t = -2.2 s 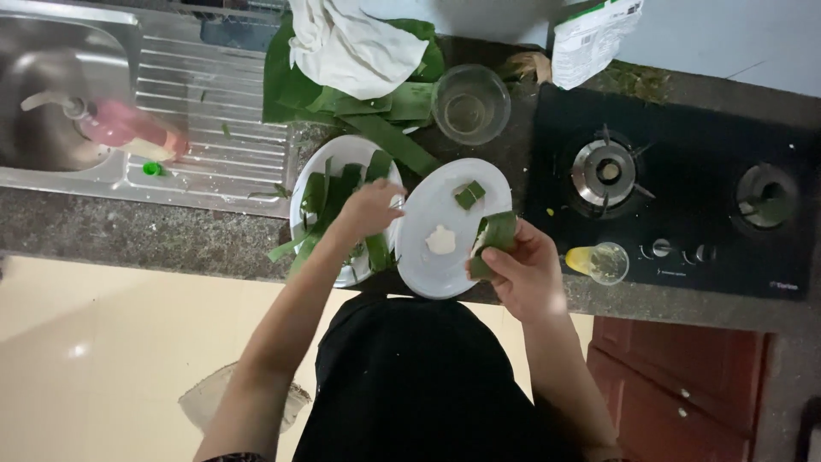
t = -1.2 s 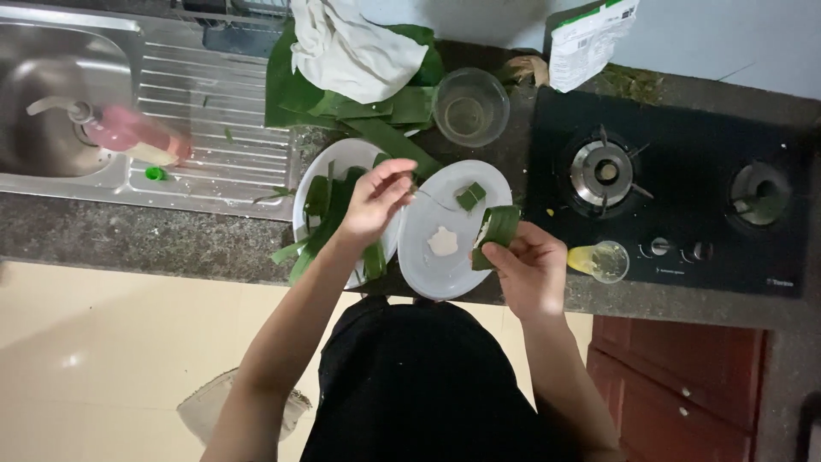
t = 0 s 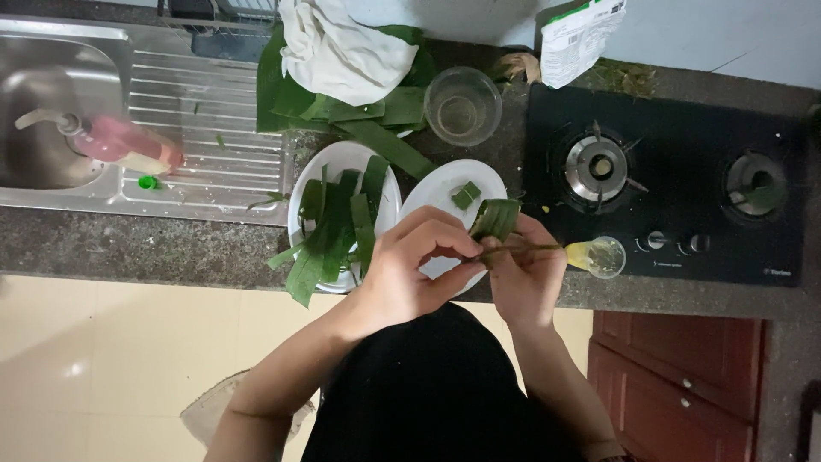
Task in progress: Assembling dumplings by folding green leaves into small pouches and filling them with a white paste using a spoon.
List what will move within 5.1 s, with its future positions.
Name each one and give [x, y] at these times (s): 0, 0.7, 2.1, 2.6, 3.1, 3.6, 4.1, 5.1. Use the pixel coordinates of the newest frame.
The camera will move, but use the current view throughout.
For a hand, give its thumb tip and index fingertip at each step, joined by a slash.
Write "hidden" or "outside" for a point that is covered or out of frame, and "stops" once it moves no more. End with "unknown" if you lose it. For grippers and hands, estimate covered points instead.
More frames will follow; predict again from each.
folded green leaf pouch: [495, 221] [486, 218] [477, 249] [488, 241] [495, 262] [474, 276] [453, 277] [455, 283]
thin leaf tie strip: [516, 248] [488, 237] [496, 283] [464, 249] [479, 236] [482, 240] stops
left hand: [478, 257]/[475, 246] [462, 231]/[474, 234] [469, 242]/[451, 245] [473, 239]/[461, 239] [475, 238]/[475, 222] [470, 234]/[472, 220] [463, 239]/[455, 225] [472, 259]/[481, 258]
right hand: [484, 236]/[490, 217] [458, 288]/[499, 207] [457, 277]/[485, 260] [518, 242]/[506, 250] [533, 236]/[520, 249] [496, 262]/[499, 269] [470, 262]/[476, 269] [464, 259]/[473, 240]

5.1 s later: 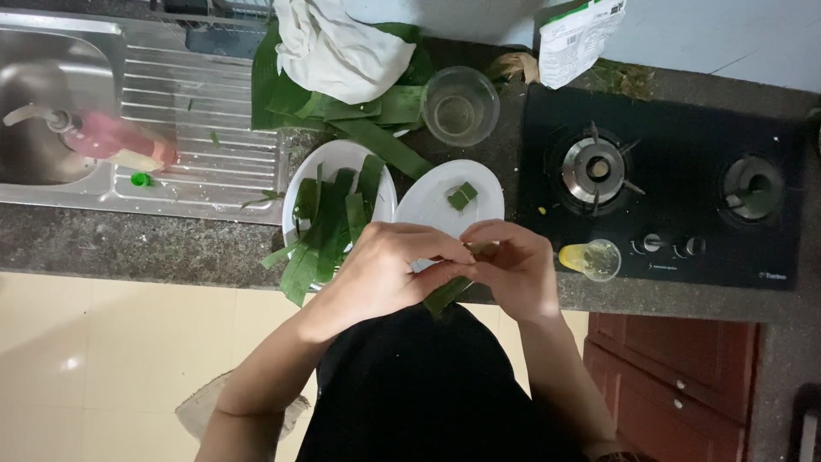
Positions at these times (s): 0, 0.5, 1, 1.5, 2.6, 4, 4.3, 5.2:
folded green leaf pouch: [448, 290] [448, 287] [446, 281] [443, 274] [454, 262] [445, 278] [454, 282] [472, 346]
thin leaf tie strip: [472, 250] [470, 248] [467, 245] hidden hidden hidden hidden [498, 318]
left hand: [465, 267]/[473, 266] [465, 259]/[473, 259] [458, 250]/[456, 248] [460, 239]/[475, 243] [466, 229]/[483, 235] [459, 245]/[457, 240] [456, 271]/[467, 239] [478, 300]/[471, 288]
right hand: [459, 264]/[467, 245] [463, 256]/[469, 258] [463, 254]/[473, 249] [458, 256]/[467, 257] [473, 237]/[484, 239] [466, 255]/[474, 253] [471, 260]/[481, 257] [496, 328]/[511, 325]

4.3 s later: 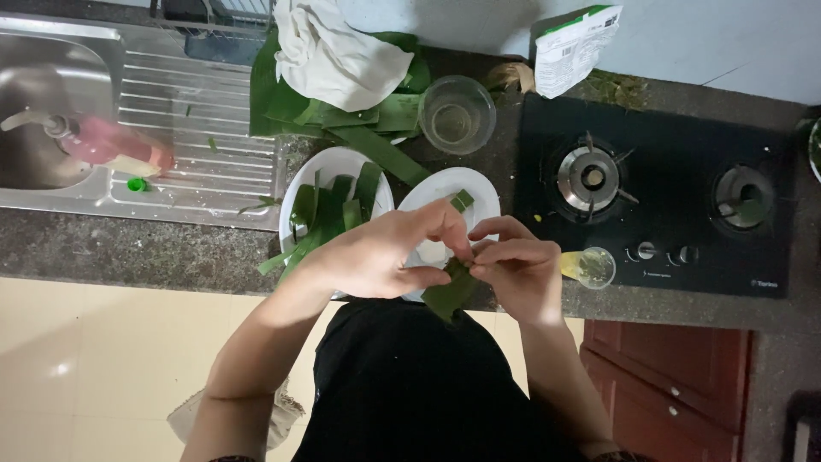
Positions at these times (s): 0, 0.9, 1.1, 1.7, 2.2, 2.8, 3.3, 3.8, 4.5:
folded green leaf pouch: [450, 290] [468, 355] [471, 356] [469, 337] [457, 326] [465, 324] [465, 321] [471, 333] [474, 334]
thin leaf tie strip: hidden [494, 327] [494, 328] [495, 311] [485, 303] [490, 296] [496, 296] [504, 304] [507, 299]
left hand: [453, 280]/[463, 248] [475, 309]/[468, 298] [475, 307]/[465, 297] [484, 310]/[484, 303] [483, 293]/[464, 286] [481, 302]/[485, 288] [489, 283]/[486, 284] [489, 293]/[497, 306] [489, 287]/[501, 295]
right hand: [468, 268]/[477, 265] [492, 336]/[507, 333] [493, 336]/[508, 333] [497, 317]/[504, 316] [477, 303]/[487, 307] [492, 294]/[501, 301] [494, 298]/[508, 302] [496, 299]/[512, 303] [496, 298]/[507, 298]

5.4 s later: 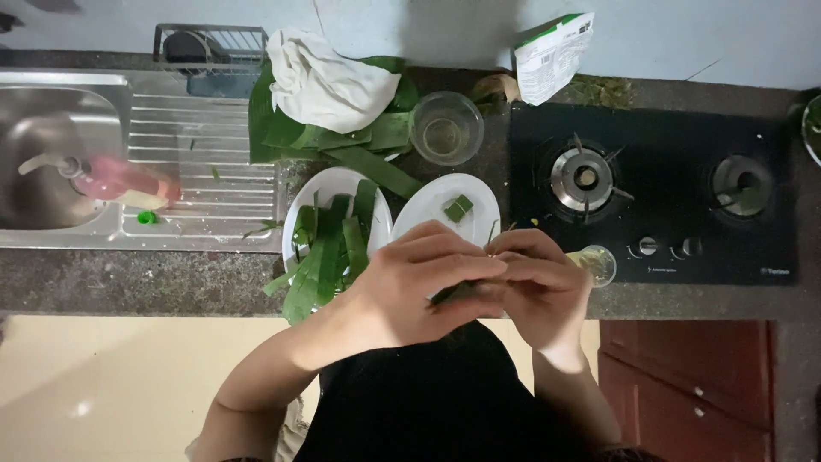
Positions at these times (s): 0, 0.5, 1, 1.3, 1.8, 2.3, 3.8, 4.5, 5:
folded green leaf pouch: [452, 295] [464, 297] [453, 300] [439, 288] [436, 279] [426, 261] [427, 248] [438, 241] [456, 282]
thin leaf tie strip: [493, 241] [486, 250] hidden hidden hidden hidden [442, 209] [454, 234] [464, 255]
left hand: [509, 298]/[512, 263] [483, 262]/[490, 267] [463, 273]/[468, 278] [450, 256]/[452, 263] [447, 247]/[449, 252] [453, 225]/[452, 223] [441, 214]/[438, 201] [447, 217]/[444, 219] [449, 252]/[457, 251]
right hand: [479, 275]/[485, 276] [476, 265]/[489, 233] [465, 265]/[464, 255] [454, 259]/[457, 241] [450, 250]/[449, 249] [441, 243]/[442, 242] [436, 229]/[446, 224] [450, 220]/[450, 218] [466, 256]/[474, 253]

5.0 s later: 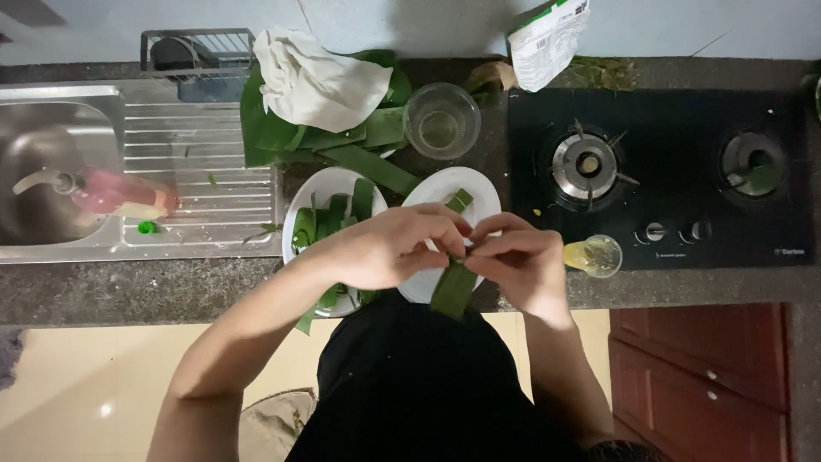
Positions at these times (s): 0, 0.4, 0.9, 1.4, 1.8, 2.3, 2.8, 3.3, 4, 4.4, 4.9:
folded green leaf pouch: [454, 287] [495, 359] [506, 358] [499, 352] [472, 354] [484, 341] [485, 321] [463, 384] [452, 300] [449, 253] [452, 234]
thin leaf tie strip: [462, 259] [502, 333] [513, 328] [510, 328] [500, 322] [489, 314] [495, 293] [460, 358] [453, 276] [452, 233] [460, 214]
left hand: [445, 258]/[454, 257] [489, 332]/[501, 316] [501, 363]/[487, 342] [507, 338]/[493, 328] [487, 324]/[482, 323] [476, 310]/[487, 308] [499, 288]/[504, 273] [434, 365]/[449, 366] [411, 277]/[416, 288] [404, 196]/[429, 203] [450, 208]/[450, 202]
right hand: [464, 260]/[473, 256] [504, 334]/[519, 327] [526, 345]/[537, 339] [509, 345]/[531, 342] [489, 318]/[505, 321] [498, 310]/[502, 305] [499, 292]/[504, 289] [470, 367]/[472, 361] [461, 287]/[469, 294] [465, 238]/[472, 237] [470, 220]/[476, 220]

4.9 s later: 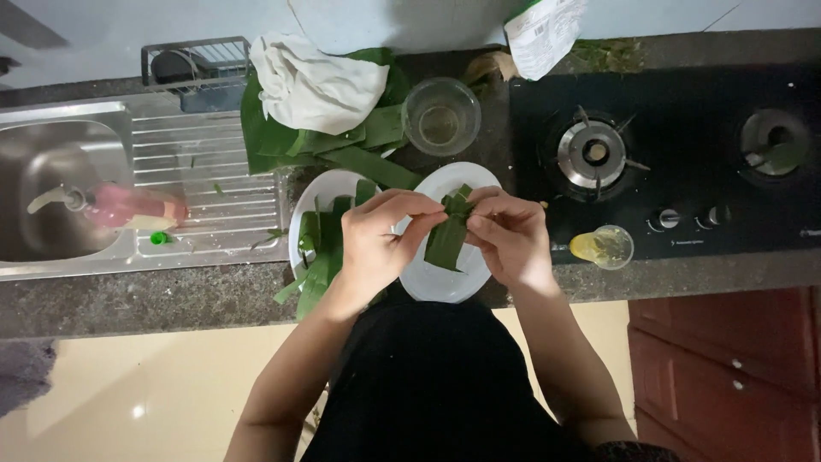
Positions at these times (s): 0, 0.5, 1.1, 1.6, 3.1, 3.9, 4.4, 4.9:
folded green leaf pouch: [448, 235] [446, 225] [466, 196] [454, 194] [446, 200] [481, 198] [485, 217] [482, 212]
thin leaf tie strip: [455, 214] [453, 206] [478, 177] [468, 183] hidden [492, 193] [486, 214] [483, 209]
left hand: [443, 209]/[442, 204] [432, 190]/[436, 200] [412, 163]/[441, 165] [454, 204]/[446, 188] [430, 182]/[444, 196] [453, 205]/[443, 190] [442, 229]/[432, 217] [428, 248]/[420, 235]
right hand: [467, 219]/[473, 219] [467, 208]/[473, 211] [498, 181]/[491, 184] [497, 179]/[490, 159] [432, 195]/[440, 195] [485, 194]/[493, 196] [484, 220]/[492, 213] [485, 216]/[497, 205]

